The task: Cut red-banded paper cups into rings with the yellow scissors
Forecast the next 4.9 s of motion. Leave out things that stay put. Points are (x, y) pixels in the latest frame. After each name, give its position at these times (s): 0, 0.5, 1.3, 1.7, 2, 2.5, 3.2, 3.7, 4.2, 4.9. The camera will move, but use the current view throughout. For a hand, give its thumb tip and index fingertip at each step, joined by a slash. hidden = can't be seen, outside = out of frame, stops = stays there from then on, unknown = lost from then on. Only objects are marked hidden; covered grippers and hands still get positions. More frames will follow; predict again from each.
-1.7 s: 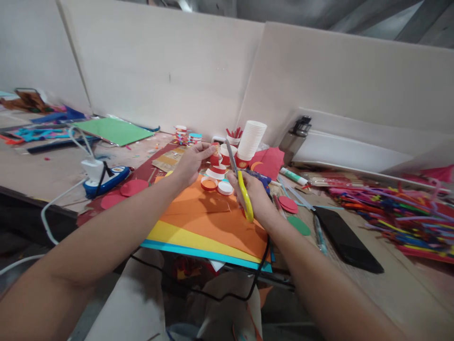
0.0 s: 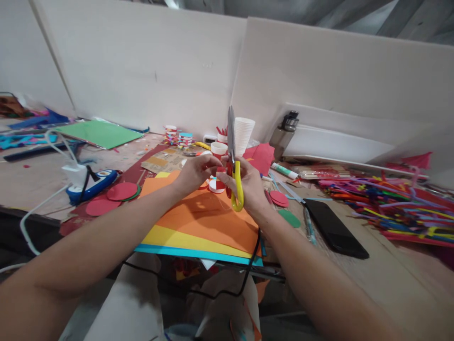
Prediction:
yellow-handled scissors: (235, 163) (240, 165) (223, 178) stops
red paper cup ring: (219, 176) (214, 170) (194, 149) (194, 150) (193, 149) (195, 153) (193, 148) (195, 153) (193, 153) (191, 152)
left hand: (218, 170)/(221, 164) (221, 164)/(216, 163) (202, 140)/(194, 140) (203, 139)/(195, 141) (202, 139)/(195, 144) (207, 144)/(198, 148) (201, 139)/(194, 141) (205, 145)/(200, 148) unknown
right hand: (219, 170)/(223, 160) (224, 166)/(229, 161) (217, 179)/(214, 171) (219, 180)/(215, 174) (220, 180)/(216, 174) (221, 180)/(218, 170) (223, 179)/(219, 172) stops

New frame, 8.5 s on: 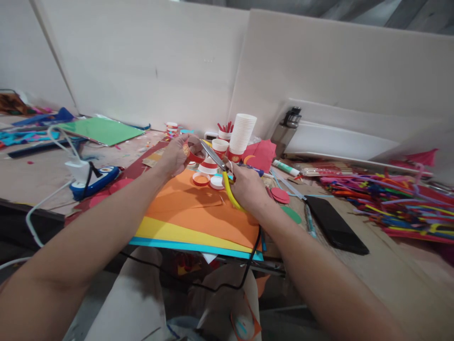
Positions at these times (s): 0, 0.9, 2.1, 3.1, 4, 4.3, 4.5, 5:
left hand: (207, 143)/(197, 147) (207, 145)/(201, 144) (204, 145)/(198, 145) (202, 142)/(199, 144) (206, 148)/(202, 150) (204, 144)/(199, 145) (204, 145)/(202, 147) (208, 153)/(202, 155)

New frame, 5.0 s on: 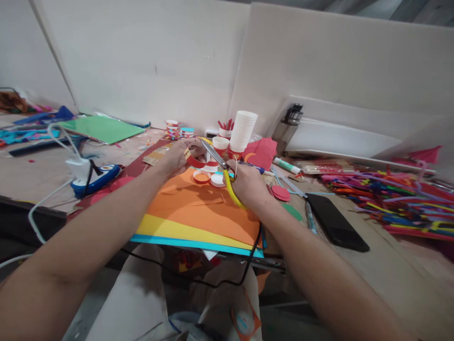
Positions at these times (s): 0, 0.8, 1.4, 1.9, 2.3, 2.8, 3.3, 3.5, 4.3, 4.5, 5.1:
yellow-handled scissors: (225, 170) (242, 160) (242, 160) (231, 166) (225, 171) (224, 171) (225, 170) (224, 170) (225, 175) stops
red paper cup ring: (196, 155) (212, 156) (219, 163) (203, 147) (200, 146) (198, 146) (199, 150) (199, 151) stops
left hand: (209, 151)/(203, 153) (212, 153)/(204, 151) (218, 152)/(218, 153) (210, 139)/(202, 141) (207, 137)/(197, 140) (206, 136)/(198, 139) unknown
right hand: (228, 174)/(224, 168) (230, 156)/(234, 161) (228, 169)/(233, 161) (219, 168)/(224, 163) (218, 173)/(217, 168) (219, 174)/(216, 167) (220, 174)/(217, 167) (220, 175)/(218, 165) (221, 177)/(220, 165) (222, 178)/(221, 165) (224, 176)/(222, 164)

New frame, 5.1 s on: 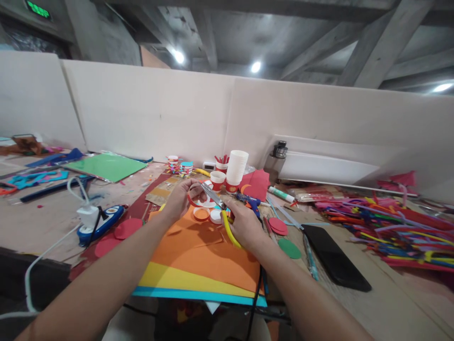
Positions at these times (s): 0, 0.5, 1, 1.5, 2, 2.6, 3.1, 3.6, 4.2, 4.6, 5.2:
left hand: (206, 188)/(202, 188) (212, 195)/(207, 195) (209, 194)/(203, 195) (210, 198)/(208, 197) (210, 200)/(206, 198) (209, 195)/(206, 195) (209, 199)/(204, 199) (207, 192)/(203, 191) (206, 198)/(205, 196) (208, 193)/(201, 194) (209, 197)/(206, 197)

